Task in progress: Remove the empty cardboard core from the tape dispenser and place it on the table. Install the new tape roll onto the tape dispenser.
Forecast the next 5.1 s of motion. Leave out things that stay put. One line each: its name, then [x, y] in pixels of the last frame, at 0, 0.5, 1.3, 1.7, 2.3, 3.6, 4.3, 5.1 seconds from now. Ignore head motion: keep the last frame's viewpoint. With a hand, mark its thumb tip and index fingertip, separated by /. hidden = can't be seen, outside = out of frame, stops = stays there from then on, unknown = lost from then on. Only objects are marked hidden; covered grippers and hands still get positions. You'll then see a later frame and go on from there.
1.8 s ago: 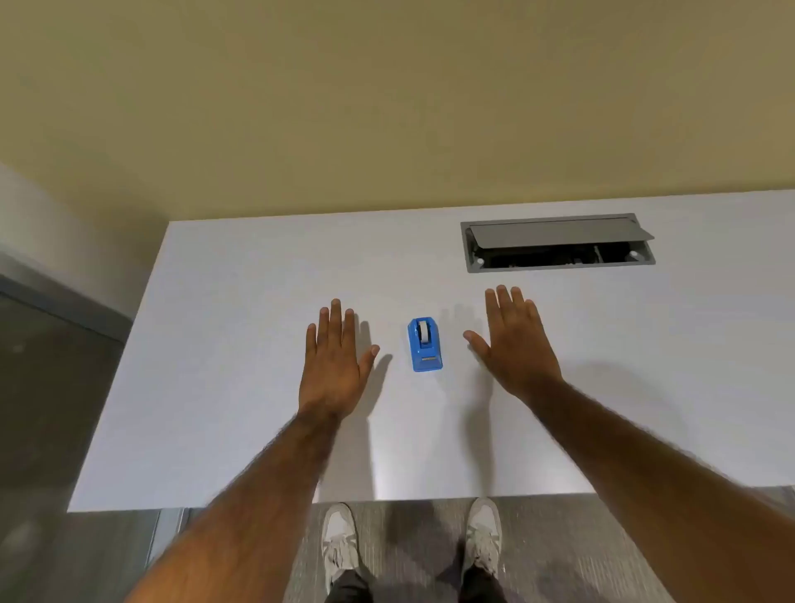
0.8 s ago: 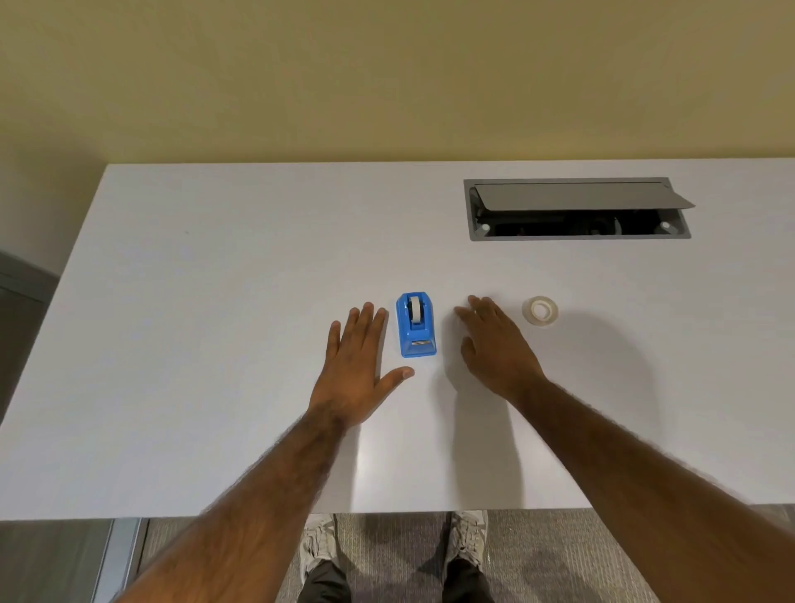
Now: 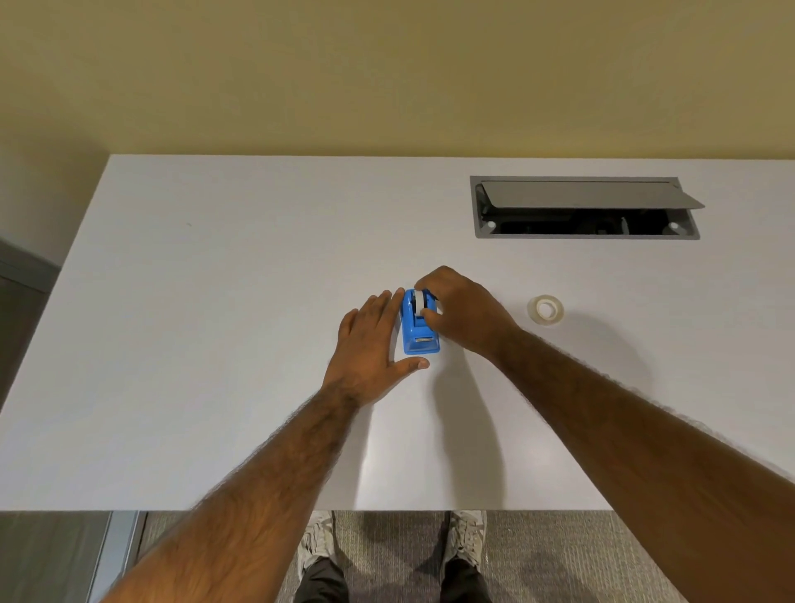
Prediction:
empty white cardboard tape core: [420, 302] [420, 301] [420, 298] [420, 284] [407, 273] [407, 235] stops
small black tape spindle: [415, 305] [416, 302] [415, 299] [413, 284] [415, 275] [441, 277] [452, 294] [416, 290]
left hand: [428, 357]/[395, 292] [424, 352]/[394, 295] [432, 360]/[394, 293] [401, 310]/[393, 291] [403, 277]/[399, 278] [414, 243]/[403, 221] [416, 249]/[406, 225] [402, 290]/[403, 282]
right hand: [423, 308]/[420, 287] [420, 310]/[422, 294] [424, 313]/[421, 287] [421, 299]/[417, 267] [411, 278]/[414, 258] [441, 278]/[444, 266] [454, 300]/[455, 282] [424, 294]/[425, 287]

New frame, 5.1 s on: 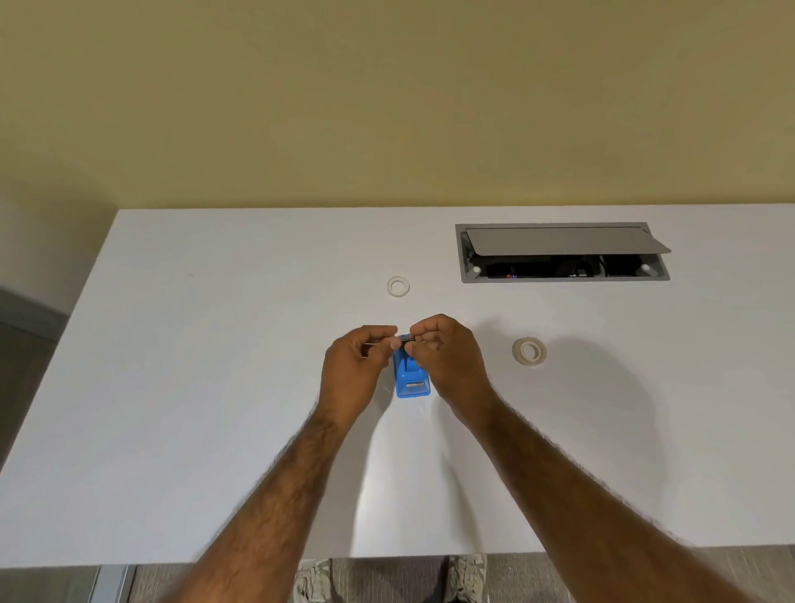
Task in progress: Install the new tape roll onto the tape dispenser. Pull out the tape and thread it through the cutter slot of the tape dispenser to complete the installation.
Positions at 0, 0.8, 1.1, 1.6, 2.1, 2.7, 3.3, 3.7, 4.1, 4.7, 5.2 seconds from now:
roll of clear tape: [529, 351] [529, 351] [527, 350] [530, 355] [427, 327] [415, 330] [415, 336] [414, 340] [414, 343] [419, 345] [412, 347]
left hand: [392, 340]/[393, 332] [391, 354]/[393, 337] [387, 352]/[390, 335] [388, 353]/[391, 335] [399, 337]/[399, 320] [401, 335]/[405, 318] [404, 341]/[409, 323] [406, 346]/[408, 331] [402, 352]/[406, 338] [417, 404]/[385, 333] [409, 401]/[377, 344]
right hand: [412, 344]/[414, 337] [495, 353]/[486, 342] [532, 372]/[524, 338] [532, 366]/[517, 341] [431, 339]/[427, 304] [417, 343]/[414, 308] [415, 347]/[414, 316] [415, 348]/[415, 316] [415, 362]/[414, 319] [418, 359]/[414, 330] [411, 360]/[410, 332]

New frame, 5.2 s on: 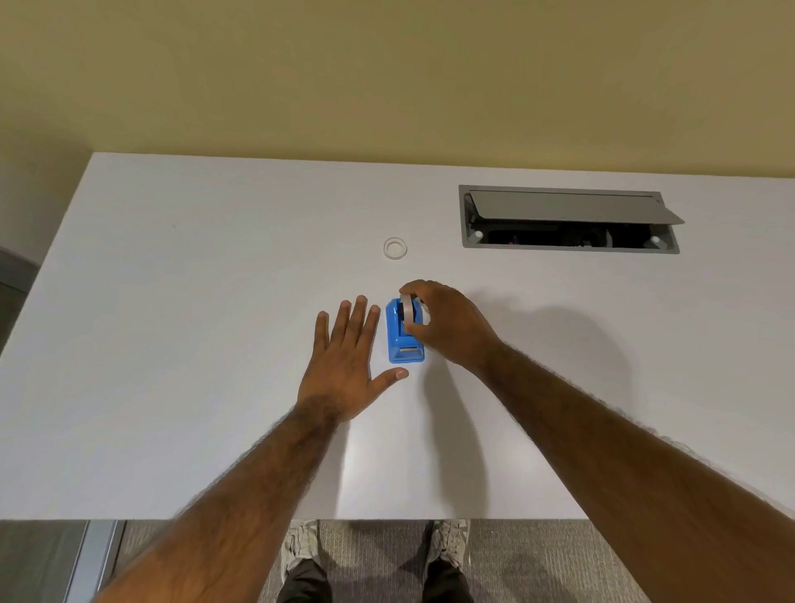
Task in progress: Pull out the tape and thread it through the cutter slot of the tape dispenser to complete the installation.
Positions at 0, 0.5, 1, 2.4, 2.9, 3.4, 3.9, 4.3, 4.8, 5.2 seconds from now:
left hand: [402, 367]/[370, 307] [390, 337]/[368, 296] [410, 336]/[394, 290] [408, 335]/[395, 300] [406, 320]/[399, 299] [409, 327]/[402, 300] [409, 331]/[401, 300] [411, 335]/[400, 301] [408, 323]/[402, 303] [409, 330]/[398, 301]
right hand: [406, 324]/[406, 295] [404, 326]/[405, 297] [402, 322]/[403, 305] [406, 304]/[409, 306] [409, 303]/[413, 309] [411, 295]/[414, 301] [409, 304]/[413, 304] [410, 301]/[410, 302] [408, 298]/[411, 301] [415, 296]/[416, 301]

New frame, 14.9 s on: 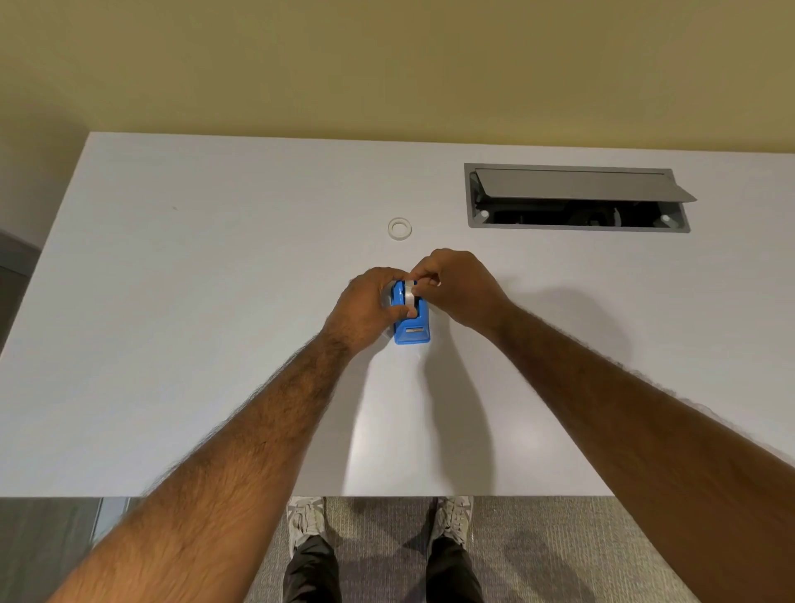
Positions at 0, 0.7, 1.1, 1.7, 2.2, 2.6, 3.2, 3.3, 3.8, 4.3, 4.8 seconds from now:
left hand: [413, 312]/[406, 283] [420, 350]/[398, 277] [420, 344]/[403, 283] [388, 295]/[394, 270] [406, 281]/[413, 279] [408, 284]/[412, 280] [415, 338]/[397, 280] stops
right hand: [420, 284]/[417, 283] [411, 283]/[419, 286] [413, 307]/[419, 298] [442, 312]/[436, 316] [412, 302]/[407, 317] [406, 299]/[404, 311] [408, 311]/[403, 315] [408, 311]/[405, 315] [411, 329]/[406, 330] [414, 335]/[405, 340] [414, 334]/[409, 337]

